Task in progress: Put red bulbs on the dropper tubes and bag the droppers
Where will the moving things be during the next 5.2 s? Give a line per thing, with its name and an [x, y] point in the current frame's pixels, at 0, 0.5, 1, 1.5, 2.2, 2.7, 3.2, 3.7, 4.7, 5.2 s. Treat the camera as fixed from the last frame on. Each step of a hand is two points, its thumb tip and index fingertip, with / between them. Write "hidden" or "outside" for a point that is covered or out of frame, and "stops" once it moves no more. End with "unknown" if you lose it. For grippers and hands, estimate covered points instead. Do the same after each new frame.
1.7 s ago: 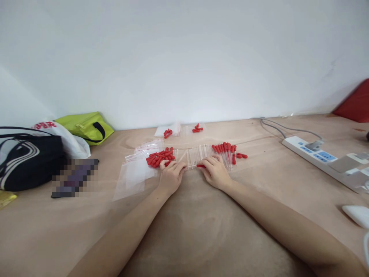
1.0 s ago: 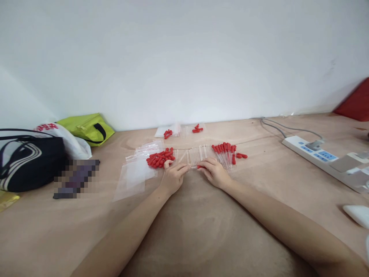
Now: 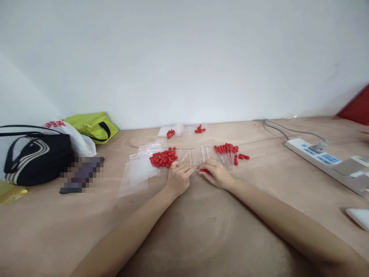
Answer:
red rubber bulb: [204, 171] [203, 172] [213, 149] [229, 141] hidden hidden hidden hidden hidden hidden
clear glass dropper tube: [194, 170] [194, 172] [202, 160] [228, 154] hidden hidden hidden hidden hidden hidden
red rubber bulb: [247, 157] [247, 157] [247, 157] [246, 156] [246, 156] [245, 152] [206, 161] [202, 167] [203, 172] [203, 173]
clear glass dropper tube: hidden hidden hidden hidden hidden [188, 157] [190, 164] [192, 167] [194, 171] [195, 172]
left hand: [188, 173]/[196, 172] [191, 172]/[197, 173] [196, 169]/[196, 163] [194, 167]/[190, 163] [192, 159]/[188, 160] [189, 160]/[185, 160] [186, 165]/[188, 166] [187, 168]/[192, 168] [188, 172]/[197, 172] [190, 173]/[198, 174]
right hand: [200, 174]/[200, 172] [199, 173]/[198, 173] [209, 153]/[208, 146] [227, 144]/[228, 140] [248, 157]/[246, 157] [248, 154]/[246, 151] [207, 163]/[205, 159] [204, 170]/[197, 166] [200, 174]/[201, 173] [198, 174]/[200, 174]

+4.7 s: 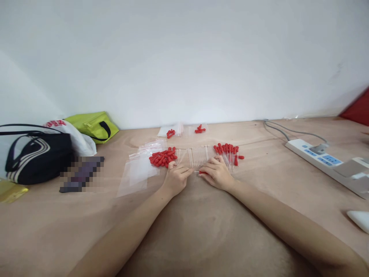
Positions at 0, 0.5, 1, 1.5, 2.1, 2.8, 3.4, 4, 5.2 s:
red rubber bulb: [203, 172] [203, 173] [210, 153] [231, 144] hidden hidden hidden hidden hidden
clear glass dropper tube: [194, 171] [194, 172] [199, 162] [229, 156] hidden hidden hidden hidden hidden
red rubber bulb: hidden hidden hidden hidden hidden hidden [234, 145] [205, 163] [204, 168]
clear glass dropper tube: hidden hidden hidden hidden hidden hidden [187, 156] [191, 164] [194, 167]
left hand: [187, 172]/[196, 172] [190, 173]/[197, 174] [195, 171]/[197, 159] [194, 171]/[194, 162] [194, 171]/[194, 166] [189, 157]/[187, 158] [188, 158]/[186, 160] [182, 166]/[188, 165] [184, 171]/[196, 167]
right hand: [200, 174]/[200, 174] [198, 175]/[200, 174] [205, 155]/[206, 147] [224, 143]/[224, 140] [234, 157]/[233, 157] [230, 158]/[231, 160] [233, 150]/[234, 146] [205, 166]/[201, 163] [203, 169]/[201, 170]

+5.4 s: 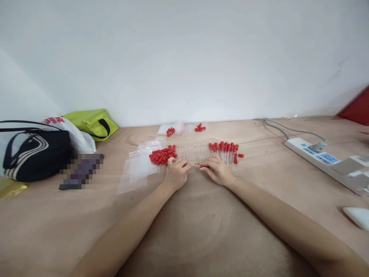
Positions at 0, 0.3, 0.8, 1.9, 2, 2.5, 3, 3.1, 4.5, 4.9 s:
red rubber bulb: [203, 166] [203, 168] [203, 165] [202, 166] [205, 164] [222, 141] [221, 142] hidden hidden hidden
clear glass dropper tube: [194, 165] [193, 168] [194, 164] [194, 166] [195, 167] [218, 155] [220, 155] hidden hidden hidden
left hand: [184, 169]/[195, 166] [185, 170]/[195, 167] [191, 167]/[196, 165] stops
right hand: [202, 169]/[200, 169] [201, 171]/[200, 170] [201, 168]/[198, 165] [198, 170]/[197, 166] [199, 170]/[198, 160] [218, 140]/[217, 136] [218, 140]/[219, 139] [226, 139]/[226, 140] [231, 148]/[229, 148] [231, 152]/[229, 149]

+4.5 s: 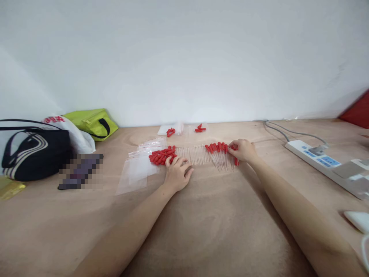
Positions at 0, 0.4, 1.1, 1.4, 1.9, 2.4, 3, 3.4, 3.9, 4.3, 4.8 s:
red rubber bulb: hidden hidden [232, 145] [214, 156] [209, 161] [208, 162] [205, 166] [205, 166] [204, 169] [205, 171] [205, 173]
clear glass dropper tube: hidden hidden hidden hidden hidden [189, 154] [194, 165] [195, 166] [196, 168] [196, 170] [196, 172]
left hand: [192, 169]/[192, 168] [191, 169]/[192, 166] [189, 164]/[187, 162] [189, 156]/[186, 156] [188, 154]/[186, 154] [189, 151]/[189, 151] [187, 167]/[194, 165] [189, 168]/[195, 168] [190, 168]/[196, 169] [191, 170]/[198, 171] [193, 172]/[200, 173]
right hand: [231, 150]/[230, 149] [232, 153]/[229, 150] [229, 145]/[231, 146] [212, 157]/[211, 153] [210, 165]/[208, 166] [210, 165]/[205, 160] [208, 169]/[201, 165] [206, 169]/[201, 167] [205, 171]/[200, 168] [203, 174]/[201, 172] [201, 175]/[199, 174]

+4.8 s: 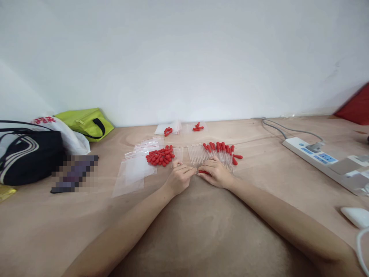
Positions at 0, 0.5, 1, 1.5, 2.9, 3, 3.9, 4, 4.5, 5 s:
red rubber bulb: [203, 172] [204, 169] [203, 171] [223, 140] hidden hidden hidden hidden hidden hidden
clear glass dropper tube: [194, 172] [194, 170] [194, 171] [217, 153] hidden hidden hidden hidden hidden hidden
red rubber bulb: [238, 157] [238, 157] [238, 157] hidden [225, 144] [214, 149] [205, 165] [205, 165] [205, 165] [205, 171]
clear glass dropper tube: hidden hidden hidden hidden hidden [187, 153] [194, 163] [194, 163] [195, 165] [196, 170]
left hand: [191, 172]/[198, 173] [193, 170]/[196, 171] [193, 170]/[195, 173] [191, 168]/[192, 161] [187, 152]/[184, 154] [186, 151]/[183, 153] [182, 165]/[191, 163] [183, 166]/[192, 164] [186, 168]/[195, 166] [183, 170]/[196, 170]
right hand: [199, 175]/[197, 174] [200, 173]/[200, 171] [201, 174]/[199, 172] [220, 137]/[220, 133] [224, 144]/[225, 143] [212, 152]/[211, 150] [204, 167]/[202, 164] [204, 167]/[202, 165] [202, 168]/[203, 167] [202, 172]/[201, 172]

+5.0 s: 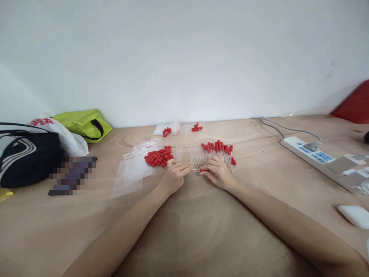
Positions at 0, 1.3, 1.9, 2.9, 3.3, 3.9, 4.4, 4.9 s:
red rubber bulb: [204, 171] [201, 173] [239, 138] [275, 178] [294, 200] stops
clear glass dropper tube: [194, 170] [193, 172] [232, 151] [239, 160] [241, 164] stops
red rubber bulb: [234, 161] [234, 161] [234, 161] [234, 162] [244, 159] [202, 160] [200, 163] [201, 167]
clear glass dropper tube: hidden hidden hidden hidden [184, 154] [190, 162] [190, 164] [192, 167]
left hand: [182, 170]/[195, 170] [189, 173]/[196, 174] [185, 166]/[185, 161] [182, 158]/[179, 156] [184, 154]/[181, 153] [184, 165]/[187, 166] [184, 166]/[190, 165] [185, 168]/[192, 168]
right hand: [201, 172]/[200, 172] [198, 175]/[197, 175] [239, 132]/[233, 131] [232, 163]/[240, 165] [241, 158]/[246, 160] [202, 163]/[200, 160] [202, 166]/[197, 164] [201, 168]/[196, 167]

